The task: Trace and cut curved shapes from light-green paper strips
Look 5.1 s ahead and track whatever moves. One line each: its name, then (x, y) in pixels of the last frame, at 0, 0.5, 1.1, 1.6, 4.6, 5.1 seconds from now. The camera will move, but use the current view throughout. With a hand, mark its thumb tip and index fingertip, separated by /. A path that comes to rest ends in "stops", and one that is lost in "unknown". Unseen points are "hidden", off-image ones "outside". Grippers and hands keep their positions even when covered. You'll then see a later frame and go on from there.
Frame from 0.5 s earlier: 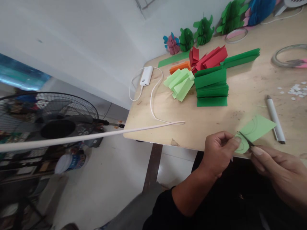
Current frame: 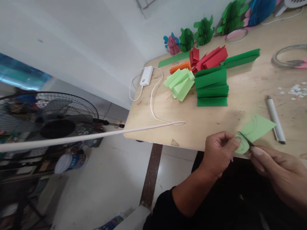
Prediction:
light-green paper strip with traced curves: (252, 132) (247, 128) (245, 128) (243, 128) (233, 123) (240, 125)
small dark scissors: (250, 144) (250, 145) (252, 145) (255, 143) (252, 153) (251, 150)
left hand: (244, 137)/(237, 146) (240, 133)/(235, 144) (241, 135)/(235, 144) (240, 136)/(238, 144) (232, 130)/(228, 131) (240, 133)/(231, 134)
right hand: (250, 152)/(262, 170) (251, 153)/(254, 166) (253, 152)/(259, 172) (256, 151)/(263, 172) (254, 163)/(247, 164) unknown

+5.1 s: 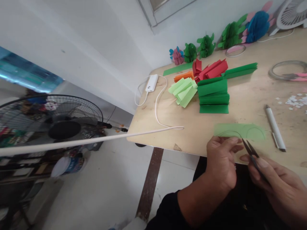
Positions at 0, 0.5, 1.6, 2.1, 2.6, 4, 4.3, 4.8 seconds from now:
light-green paper strip with traced curves: (240, 131) (245, 132) (249, 135) (249, 134) (251, 132) (250, 131) stops
small dark scissors: (253, 156) (252, 153) (250, 147) (251, 146) (251, 145) stops
left hand: (240, 138)/(233, 139) (246, 140)/(242, 142) (248, 143)/(246, 152) (244, 140)/(241, 141) (246, 137)/(241, 139) stops

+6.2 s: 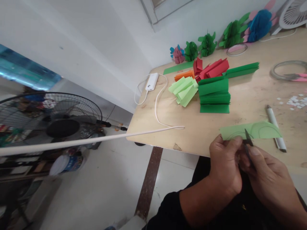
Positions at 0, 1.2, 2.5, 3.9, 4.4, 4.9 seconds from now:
left hand: (246, 136)/(240, 142) (246, 137)/(242, 141) (243, 137)/(239, 138) (242, 137)/(238, 137) (240, 137)/(236, 137) (238, 134)/(232, 137)

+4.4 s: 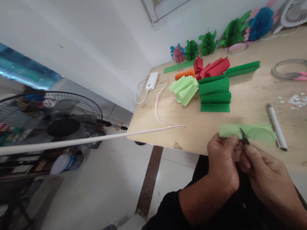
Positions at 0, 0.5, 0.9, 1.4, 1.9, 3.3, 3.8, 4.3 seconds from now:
light-green paper strip with traced curves: (248, 132) (247, 133) (246, 134) (245, 134) (241, 135) (231, 132) stops
left hand: (241, 135)/(236, 136) (238, 133)/(233, 136) (239, 133)/(232, 136) (237, 133)/(230, 138) (235, 134)/(227, 140) (228, 129)/(221, 135) (232, 133)/(224, 138) (234, 133)/(224, 138)

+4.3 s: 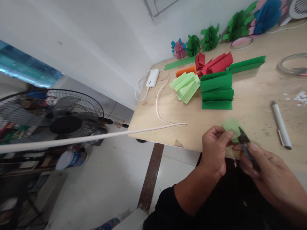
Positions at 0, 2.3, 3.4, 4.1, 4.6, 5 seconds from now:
right hand: (248, 145)/(251, 166) (245, 144)/(251, 166) (244, 148)/(239, 157) (246, 144)/(252, 168) (246, 144)/(253, 166) (246, 147)/(253, 169)

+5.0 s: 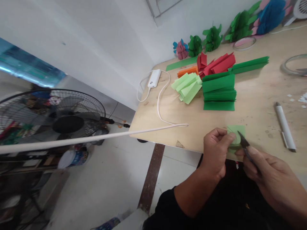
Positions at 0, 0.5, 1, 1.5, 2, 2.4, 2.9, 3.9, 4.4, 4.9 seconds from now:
light-green paper strip with traced curves: (236, 139) (236, 142) (236, 143) (237, 143) (238, 144) (238, 144) (239, 145) stops
left hand: (239, 133)/(230, 139) (238, 137)/(231, 141) (240, 138)/(232, 141) (241, 139)/(232, 142) (243, 139)/(235, 143) (243, 139)/(235, 142) (244, 140)/(234, 144) (247, 143)/(235, 146) (245, 142)/(234, 145) (249, 142)/(235, 145)
right hand: (249, 149)/(256, 171) (248, 150)/(256, 172) (249, 150)/(258, 173) (251, 152)/(261, 174) (251, 149)/(261, 172) (251, 151)/(262, 173) stops

